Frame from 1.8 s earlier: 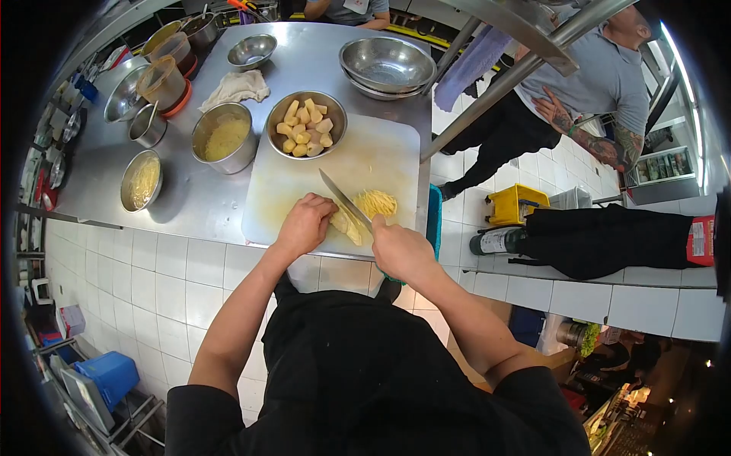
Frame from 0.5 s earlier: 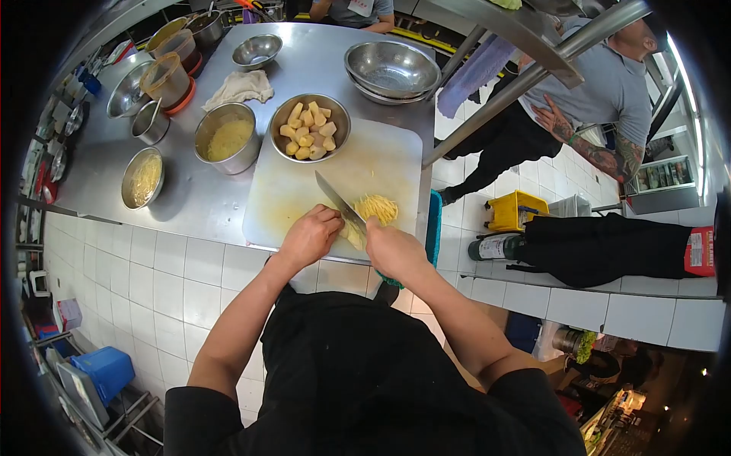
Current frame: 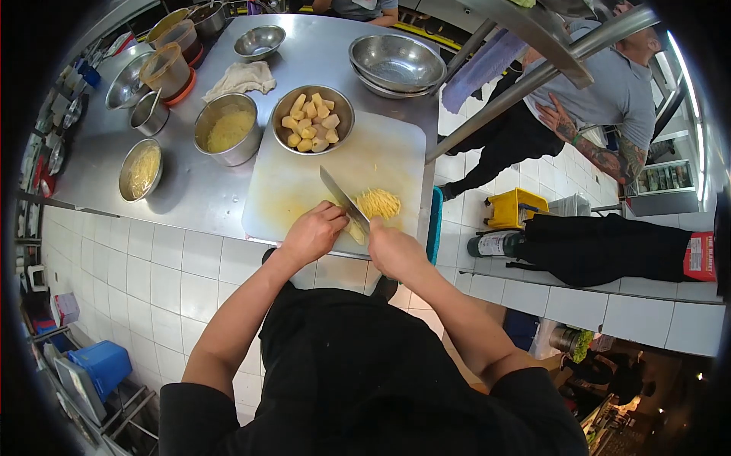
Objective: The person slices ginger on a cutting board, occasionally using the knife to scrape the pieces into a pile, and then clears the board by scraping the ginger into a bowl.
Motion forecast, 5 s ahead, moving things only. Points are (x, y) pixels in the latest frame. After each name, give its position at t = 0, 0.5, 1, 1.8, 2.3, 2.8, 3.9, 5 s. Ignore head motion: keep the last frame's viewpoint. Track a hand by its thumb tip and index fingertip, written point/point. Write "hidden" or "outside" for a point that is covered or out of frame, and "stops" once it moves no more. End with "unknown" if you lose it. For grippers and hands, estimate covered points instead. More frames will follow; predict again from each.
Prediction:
right hand: (380, 241)/(381, 235) (377, 249)/(378, 243) (377, 244)/(378, 237) (381, 254)/(383, 246) (368, 243)/(369, 235) (365, 243)/(371, 239) (370, 248)/(373, 242) (377, 242)/(379, 233)

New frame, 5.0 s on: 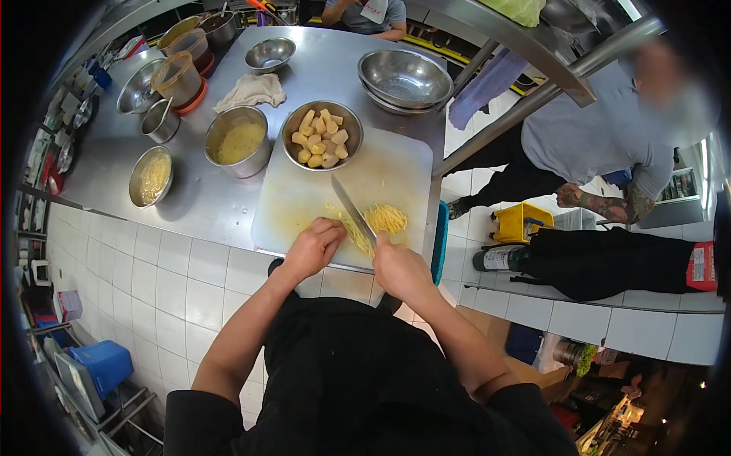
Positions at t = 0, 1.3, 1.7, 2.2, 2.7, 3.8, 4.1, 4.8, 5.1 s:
steel cleaver knife: (356, 214) (339, 213) (336, 208) (335, 210) (335, 212) (402, 209) (412, 219) (388, 256) (378, 262)
sliced ginger pile: (373, 222) (374, 222) (376, 221) (377, 222) (377, 222) (378, 231) (378, 225) (394, 220) (394, 223)
left hand: (339, 242)/(344, 235) (334, 241)/(340, 235) (335, 240)/(341, 233) (333, 241)/(340, 235) (332, 241)/(338, 235) (378, 256)/(377, 226) (390, 274)/(381, 229) (389, 271)/(389, 226) (390, 217)/(388, 178)
right hand: (384, 258)/(385, 249) (366, 255)/(367, 247) (362, 250)/(364, 243) (355, 249)/(361, 242) (354, 250)/(362, 245) (408, 253)/(404, 242) (420, 257)/(412, 244) (400, 268)/(403, 267) (405, 268)/(408, 269)

